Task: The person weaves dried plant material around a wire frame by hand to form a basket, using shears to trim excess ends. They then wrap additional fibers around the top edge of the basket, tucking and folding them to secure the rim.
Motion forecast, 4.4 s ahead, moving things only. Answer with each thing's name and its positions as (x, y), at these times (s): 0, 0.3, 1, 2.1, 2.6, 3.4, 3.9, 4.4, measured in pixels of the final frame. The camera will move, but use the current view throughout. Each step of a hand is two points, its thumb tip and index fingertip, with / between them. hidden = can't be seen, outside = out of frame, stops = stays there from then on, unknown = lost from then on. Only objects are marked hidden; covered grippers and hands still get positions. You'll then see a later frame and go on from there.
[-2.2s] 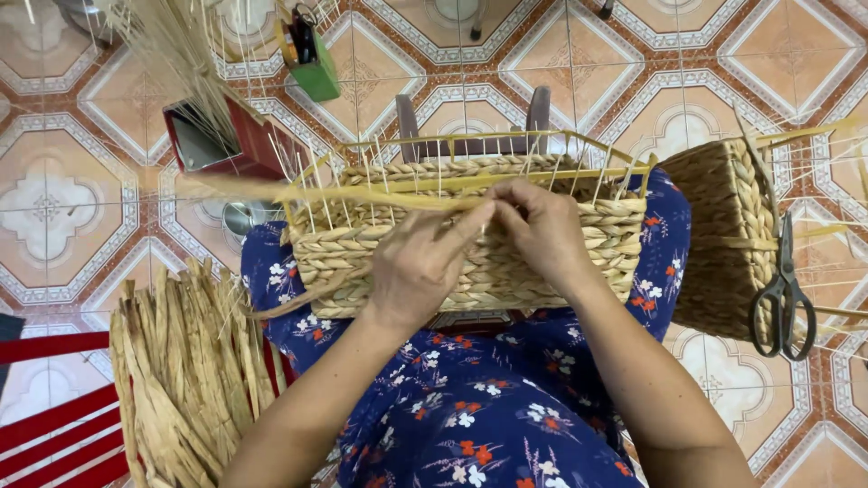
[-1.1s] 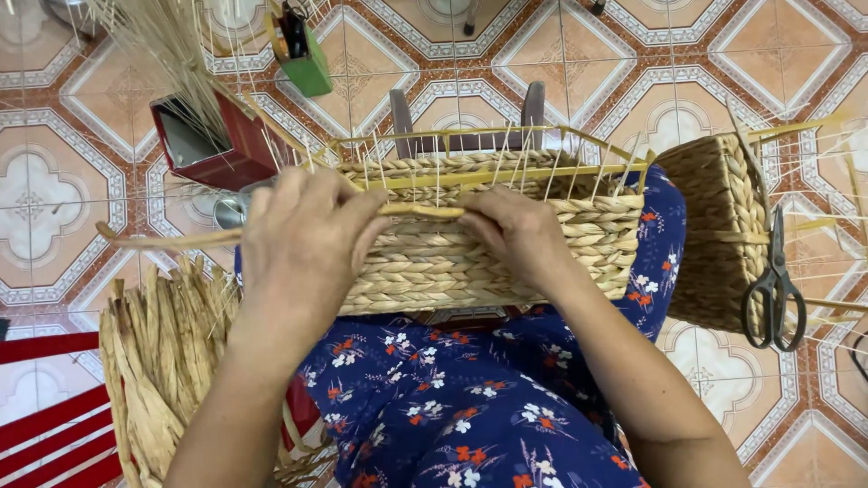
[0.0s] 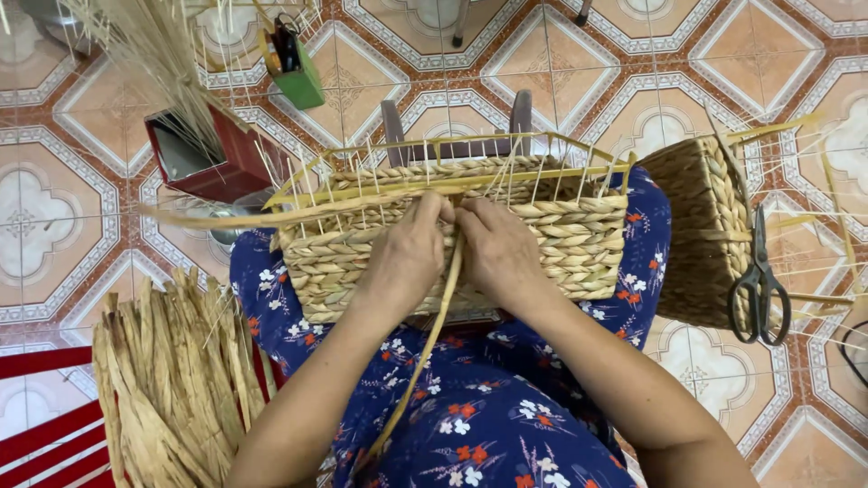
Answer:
dried water hyacinth strand: (429, 344) (427, 339) (414, 331) stops
dried water hyacinth strand: (298, 213) (325, 174) (330, 163) (473, 301) (522, 280) (455, 200) (404, 224) (393, 243)
left hand: (434, 225)/(440, 211) (442, 209)/(446, 199) (432, 200)/(423, 206) (450, 206)/(444, 193) (434, 209)/(425, 204) (379, 216)/(388, 216) (364, 240)/(376, 241) (368, 254)/(386, 258)
right hand: (466, 231)/(459, 210) (464, 232)/(461, 220) (429, 183)/(431, 171) (465, 218)/(462, 196) (488, 201)/(484, 193) (526, 181)/(530, 176) (513, 194)/(518, 182) (516, 194)/(513, 186)

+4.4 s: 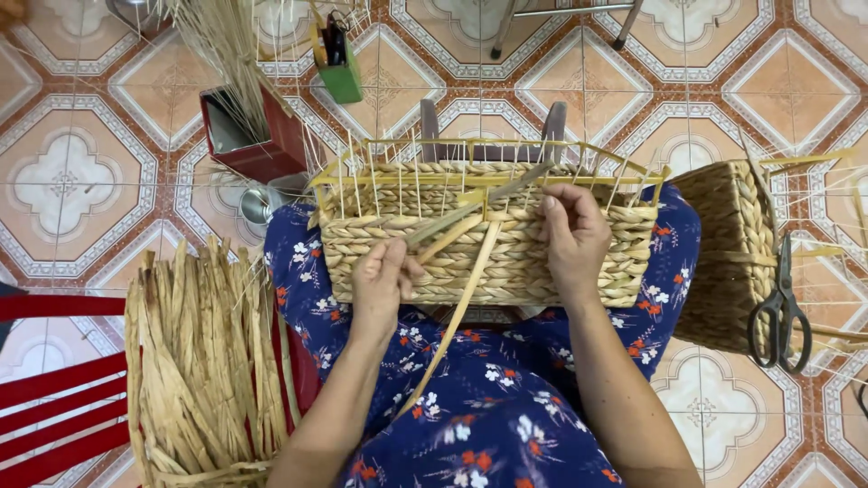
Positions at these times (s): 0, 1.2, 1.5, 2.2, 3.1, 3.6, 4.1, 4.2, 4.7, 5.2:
dried water hyacinth strand: (441, 225) (343, 284) (368, 250) stops
left hand: (398, 241)/(414, 248) (311, 277)/(322, 273) (376, 318)/(388, 312) (477, 195)/(482, 196) (477, 179)/(472, 193) (481, 189)/(475, 198) (489, 205)/(497, 200) (490, 205)/(497, 199) (483, 209)/(490, 190) (481, 203)/(475, 185)
right hand: (551, 197)/(549, 189) (528, 212)/(522, 196) (533, 213)/(530, 197) (534, 215)/(526, 205) (529, 215)/(522, 202) (528, 208)/(521, 192) (519, 200)/(520, 180) (513, 201)/(512, 179) (504, 198)/(514, 187) (514, 179)/(514, 184)

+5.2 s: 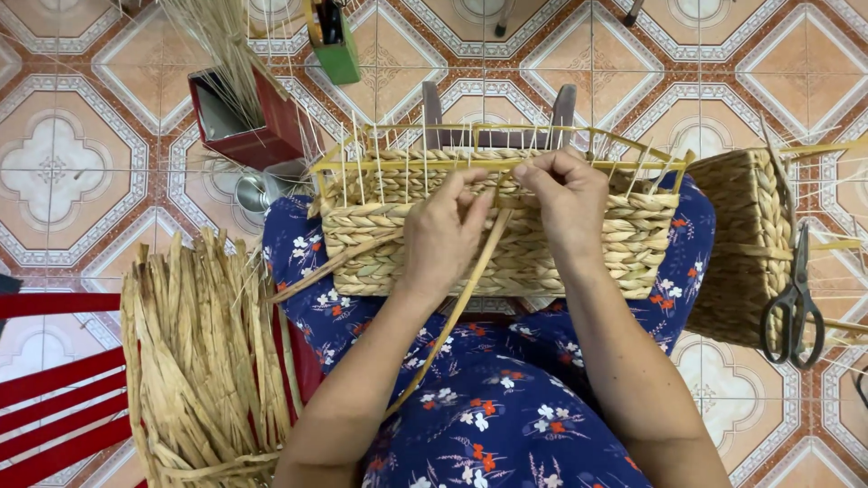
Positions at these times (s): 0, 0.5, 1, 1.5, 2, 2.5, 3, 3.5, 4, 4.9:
dried water hyacinth strand: (450, 325) (450, 325) (450, 325) (450, 325) (450, 220) (342, 95) (317, 190) (350, 221) (279, 286) (312, 303)
dried water hyacinth strand: (366, 247) (366, 247) (366, 247) (366, 247) (366, 247) (323, 291) (318, 322) (335, 294) (345, 133) (363, 202)
left hand: (488, 194)/(482, 176) (502, 163)/(493, 165) (511, 161)/(501, 153) (498, 167)/(498, 148) (438, 242)/(446, 217) (478, 223)/(469, 214) (449, 213)/(449, 188) (440, 246)/(445, 222) (458, 233)/(435, 220) (472, 217)/(470, 209)
right hand: (522, 170)/(522, 174) (534, 168)/(526, 154) (563, 198)/(552, 187) (568, 224)/(557, 213) (550, 210)/(537, 191) (497, 203)/(501, 189) (491, 207)/(487, 200) (499, 196)/(503, 177) (469, 204)/(477, 191) (472, 192)/(470, 184)

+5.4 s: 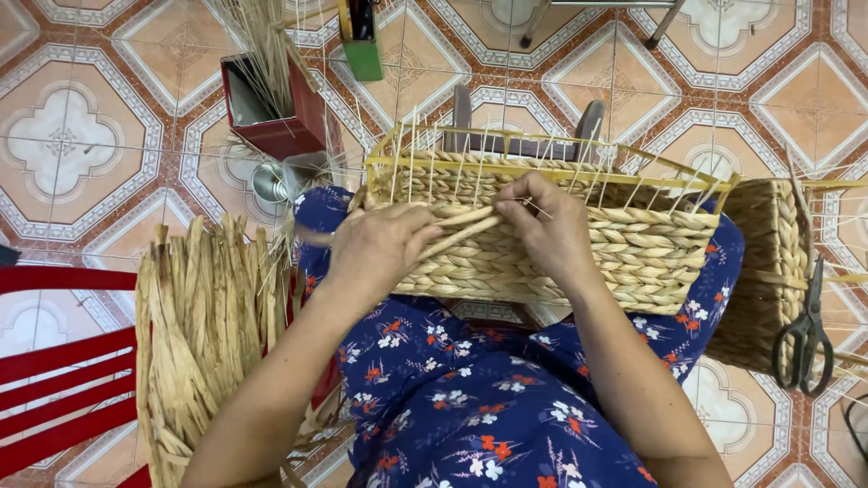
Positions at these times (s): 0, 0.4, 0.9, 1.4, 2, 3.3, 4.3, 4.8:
dried water hyacinth strand: (427, 252) (479, 220) (384, 116) (378, 150) (363, 220) (345, 226) stops
dried water hyacinth strand: (414, 224) (356, 223) (320, 225) (327, 267) (345, 271) stops
long thick dried hyacinth strand: hidden hidden hidden hidden hidden (163, 297) (105, 296) (312, 256)
left hand: (439, 230)/(429, 216) (454, 248)/(477, 207) (473, 210)/(453, 195) (471, 219)/(474, 202) (283, 200)/(281, 180) (173, 233)/(172, 235) (256, 180)/(274, 167) (465, 225)/(466, 211)
right hand: (502, 202)/(503, 200) (519, 194)/(520, 181) (480, 198)/(486, 194) (482, 198)/(479, 188) (512, 208)/(511, 182) (557, 242)/(549, 234) (522, 225)/(519, 198) (507, 229)/(511, 225)

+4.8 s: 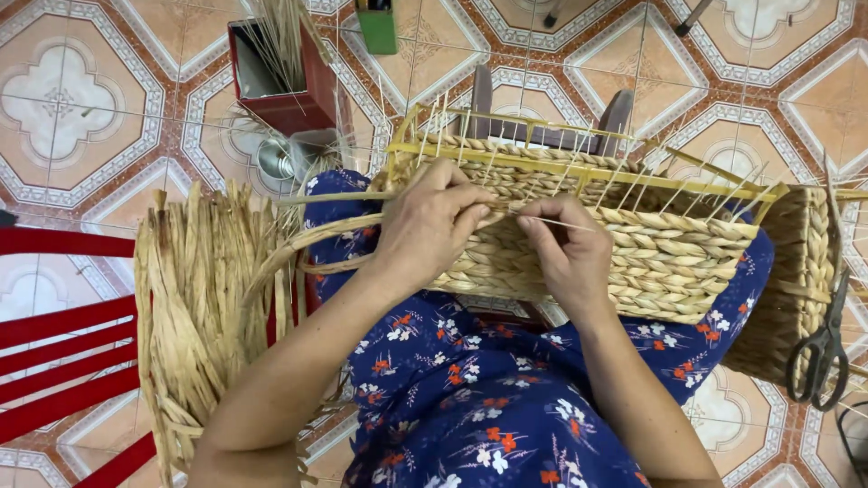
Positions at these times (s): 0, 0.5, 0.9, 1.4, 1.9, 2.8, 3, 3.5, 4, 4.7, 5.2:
dried water hyacinth strand: (366, 197) (366, 197) (366, 197) (366, 197) (304, 214) (317, 267) (347, 257) (338, 217) (330, 181) (417, 225) (329, 261)
dried water hyacinth strand: (359, 262) (359, 262) (359, 262) (343, 259) (352, 127) (335, 191) (344, 192) (281, 201) (310, 285) (410, 214) (299, 287)
long thick dried hyacinth strand: (325, 232) (328, 234) (332, 226) (324, 246) (287, 268) (284, 287) (321, 264) (298, 200) (331, 109) (284, 254) (283, 221)
left hand: (485, 211)/(487, 197) (485, 218)/(477, 209) (496, 208)/(485, 197) (444, 235)/(468, 199) (469, 213)/(443, 198) (446, 222)/(435, 170) (439, 229)/(460, 186) (405, 201)/(392, 200) (456, 193)/(441, 199) (407, 203)/(392, 186) (430, 221)/(434, 210)
right hand: (526, 218)/(530, 214) (525, 226)/(528, 221) (513, 238)/(515, 231) (502, 188)/(508, 189) (484, 194)/(491, 189) (481, 192)/(483, 185) (482, 187)/(486, 180) (451, 210)/(453, 190) (472, 186)/(477, 170) (459, 193)/(460, 183) (472, 179)/(475, 166)

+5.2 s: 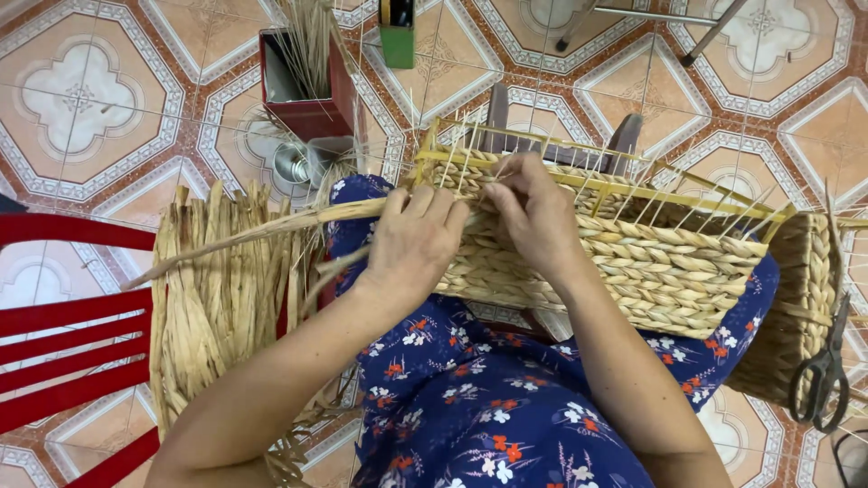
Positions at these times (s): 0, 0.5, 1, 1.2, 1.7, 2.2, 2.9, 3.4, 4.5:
dried water hyacinth strand: (350, 259) (410, 143) (508, 250) (404, 185) (432, 207) (422, 223) (409, 244) (413, 267) (403, 149)
dried water hyacinth strand: (325, 282) (400, 88) (486, 257) (378, 106) (347, 194) (354, 191) (322, 177) hidden (377, 97)
long thick dried hyacinth strand: (305, 218) (284, 215) (280, 264) (286, 273) (287, 283) (281, 248) (376, 118) (393, 199) (394, 195)
left hand: (448, 226)/(453, 215) (465, 229)/(449, 205) (462, 220)/(466, 210) (451, 250)/(474, 230) (401, 223)/(410, 179) (407, 236)/(425, 197) (443, 189)/(447, 187) (408, 204)/(388, 161) (401, 206)/(391, 180)
right hand: (491, 187)/(495, 175) (461, 196)/(471, 185) (482, 185)/(482, 179) (468, 193)/(469, 184) (462, 190)/(468, 184) (443, 215)/(443, 191) (456, 191)/(455, 176) (435, 202)/(428, 183) (423, 182)/(432, 159)

